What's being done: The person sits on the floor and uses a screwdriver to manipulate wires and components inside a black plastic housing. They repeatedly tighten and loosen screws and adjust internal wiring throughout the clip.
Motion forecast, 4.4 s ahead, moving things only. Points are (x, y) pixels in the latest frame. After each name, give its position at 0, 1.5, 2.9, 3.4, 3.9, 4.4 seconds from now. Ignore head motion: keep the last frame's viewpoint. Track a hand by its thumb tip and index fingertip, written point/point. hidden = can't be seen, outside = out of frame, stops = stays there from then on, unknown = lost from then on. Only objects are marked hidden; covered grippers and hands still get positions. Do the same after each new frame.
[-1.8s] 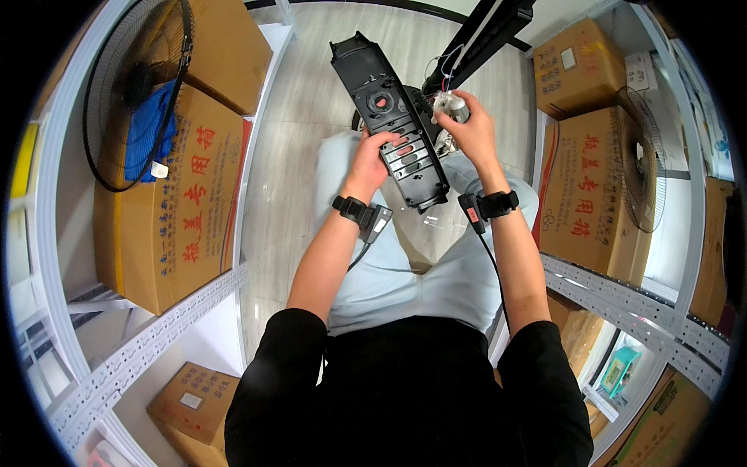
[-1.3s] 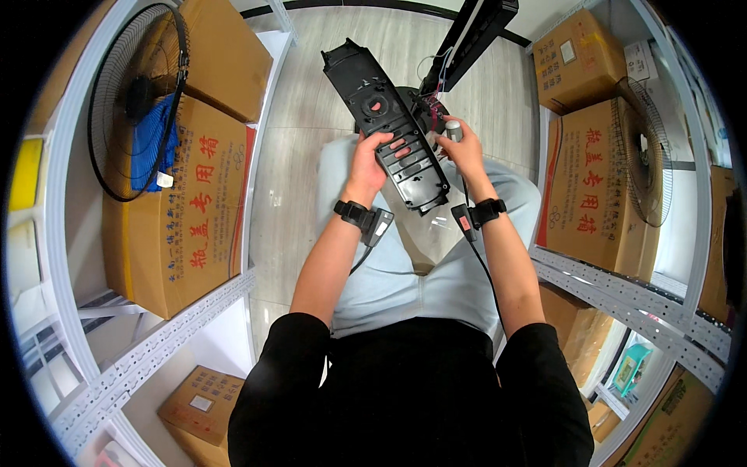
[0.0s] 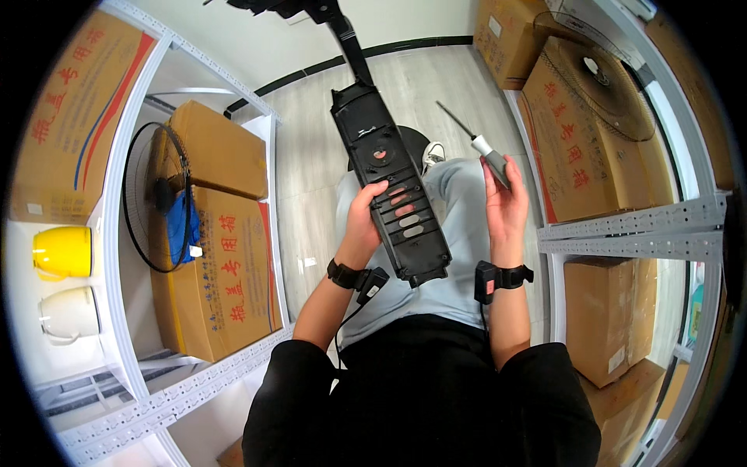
black slotted plastic cover panel: (389, 181) (485, 143) (192, 295) (182, 283) (186, 301) (187, 299)
screwdriver with gray and white handle: (481, 145) (514, 223) (386, 195) (418, 188) (439, 161) (456, 143)
left hand: (381, 184)/(403, 174) (428, 150)/(442, 142) (215, 299)/(226, 296) (190, 289)/(198, 284) (212, 294)/(207, 297) (277, 160)/(262, 145)
right hand: (513, 166)/(502, 155) (486, 237)/(494, 213) (379, 216)/(366, 208) (410, 205)/(398, 198) (424, 168)/(417, 166) (433, 151)/(432, 146)

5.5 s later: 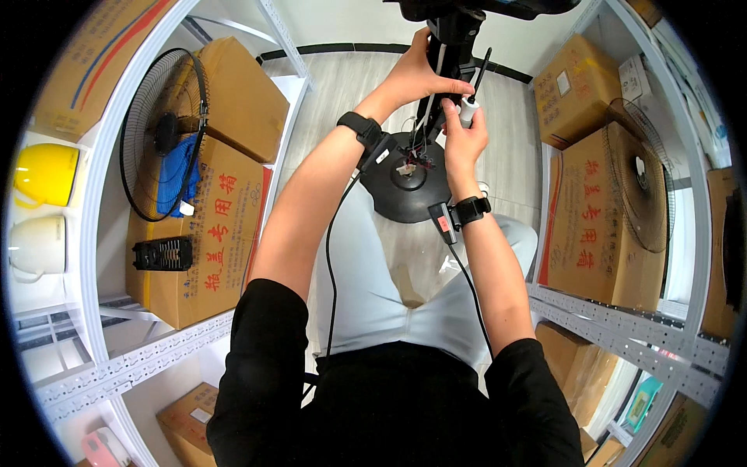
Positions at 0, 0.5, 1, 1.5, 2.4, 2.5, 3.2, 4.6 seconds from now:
screwdriver with gray and white handle: (469, 105) (491, 114) (488, 96) (501, 105) (458, 199) (456, 200) (440, 187) (440, 187)
black pedestal fan body: (442, 90) (463, 102) (452, 91) (468, 93) (437, 103) (439, 102) (435, 105) (446, 101)
left hand: (473, 96)/(437, 35) (501, 104)/(453, 37) (489, 77)/(435, 30) (461, 62)/(454, 49) (419, 65)/(418, 52) (421, 65)/(419, 52) (411, 104)/(405, 91) (434, 147)/(439, 146)
right hand: (445, 102)/(454, 105) (470, 109)/(472, 112) (470, 90)/(474, 92) (484, 97)/(485, 95) (447, 211)/(454, 199) (446, 214)/(453, 200) (433, 202)/(440, 184) (435, 200)/(443, 185)

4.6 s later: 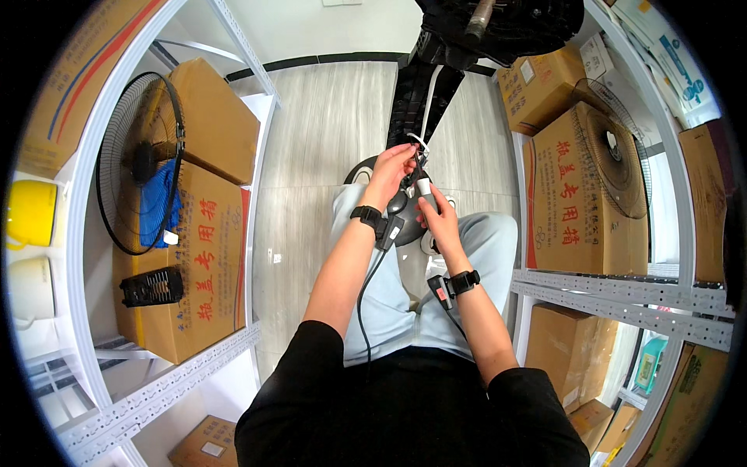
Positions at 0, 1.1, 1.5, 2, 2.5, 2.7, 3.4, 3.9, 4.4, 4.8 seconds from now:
right hand: (420, 200)/(425, 184) (420, 200)/(426, 184) (421, 199)/(426, 185) (424, 193)/(418, 186) (418, 194)/(416, 195) (426, 194)/(411, 197) (428, 192)/(415, 203) (427, 192)/(416, 199) (424, 192)/(411, 198) (427, 193)/(409, 201)

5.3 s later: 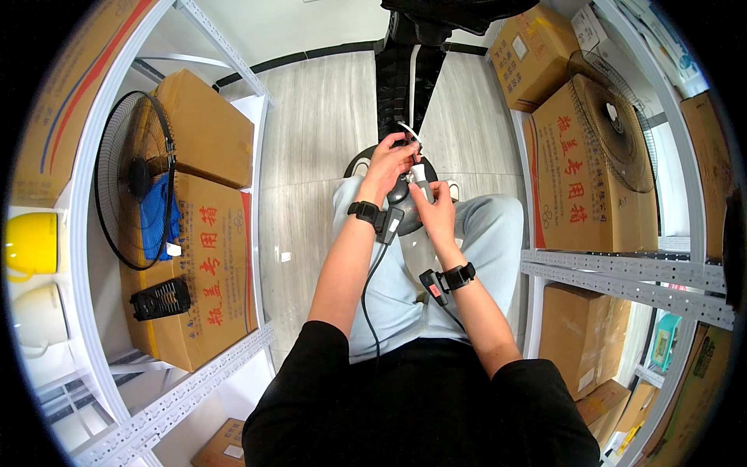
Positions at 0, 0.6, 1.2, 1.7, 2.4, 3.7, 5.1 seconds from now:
screwdriver with gray and white handle: (418, 173) (416, 173) (415, 174) (413, 175) (415, 176) (421, 181) (446, 194)
left hand: (413, 144)/(409, 137) (410, 144)/(405, 140) (409, 144)/(411, 140) (407, 144)/(405, 136) (407, 145)/(403, 134) (397, 132)/(400, 131) (396, 129)/(400, 128)
right hand: (413, 183)/(423, 193) (411, 187)/(420, 190) (412, 187)/(424, 186) (409, 189)/(416, 181) (412, 191)/(419, 182) (418, 197)/(423, 187) (448, 210)/(445, 200)

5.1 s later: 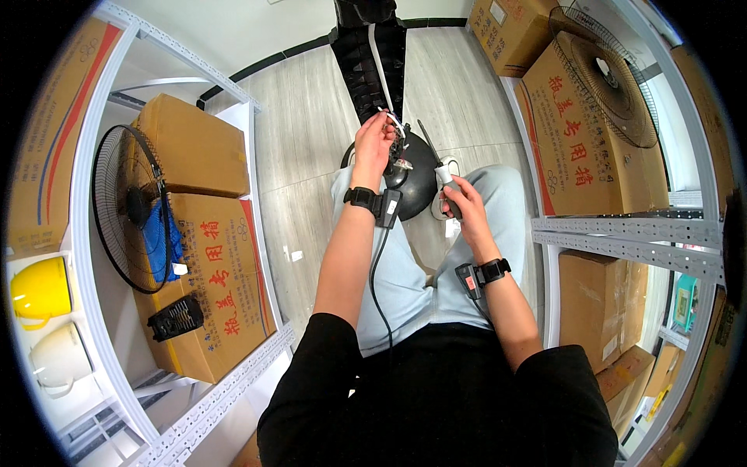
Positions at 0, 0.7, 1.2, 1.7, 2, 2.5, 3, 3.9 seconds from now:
screwdriver with gray and white handle: (442, 173) (447, 174) (447, 173) (443, 173) (445, 172) (446, 173) (446, 180) (449, 188)
white wire bundle with black clamp: (396, 124) (390, 130) (390, 144) (370, 160) (360, 158) (355, 162) stops
left hand: (382, 113)/(386, 112) (379, 116)/(387, 116) (379, 132)/(386, 130) (359, 147)/(364, 143) (345, 147)/(349, 142) (334, 153)/(341, 146) (329, 161)/(339, 153) (333, 157)/(342, 147)
right hand: (447, 189)/(443, 179) (451, 188)/(445, 180) (453, 187)/(446, 179) (448, 186)/(441, 179) (451, 185)/(443, 180) (448, 186)/(442, 182) (444, 193)/(440, 187) (436, 197)/(440, 196)

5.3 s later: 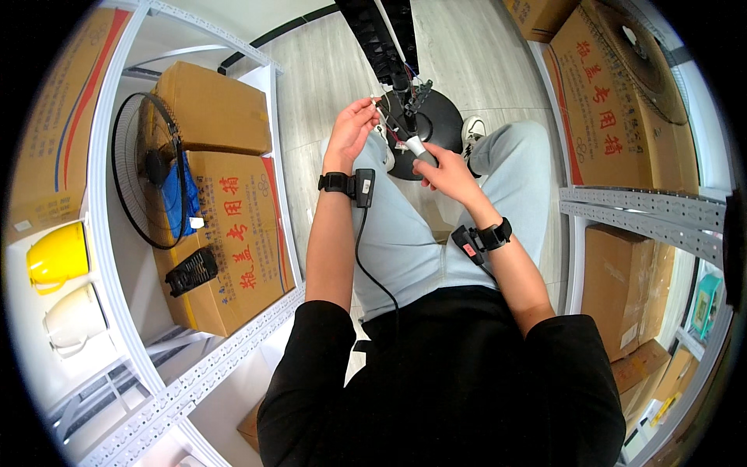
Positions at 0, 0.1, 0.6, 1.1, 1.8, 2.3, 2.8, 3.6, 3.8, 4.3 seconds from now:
screwdriver with gray and white handle: (414, 145) (413, 144) (429, 129) (422, 119) (425, 121) (426, 127) (426, 126) (435, 136) (435, 138) (439, 131)
white wire bundle with black clamp: (385, 119) (385, 119) (383, 118) (396, 115) (400, 120) (396, 118) (400, 114) (404, 124) (404, 125) (407, 117)
left hand: (371, 105)/(378, 100) (372, 105)/(378, 99) (371, 105)/(375, 100) (390, 115)/(395, 110) (392, 113)/(397, 108) (385, 106)/(393, 103) (385, 106)/(394, 102) (381, 104)/(383, 98) (379, 102)/(382, 97) (383, 104)/(389, 100)
right hand: (415, 165)/(415, 149) (415, 161)/(415, 146) (422, 149)/(422, 143) (396, 123)/(402, 119) (405, 122)/(409, 118) (405, 128)/(405, 123) (402, 128)/(405, 129) (410, 141)/(411, 141) (412, 142)/(411, 142) (416, 132)/(416, 134)

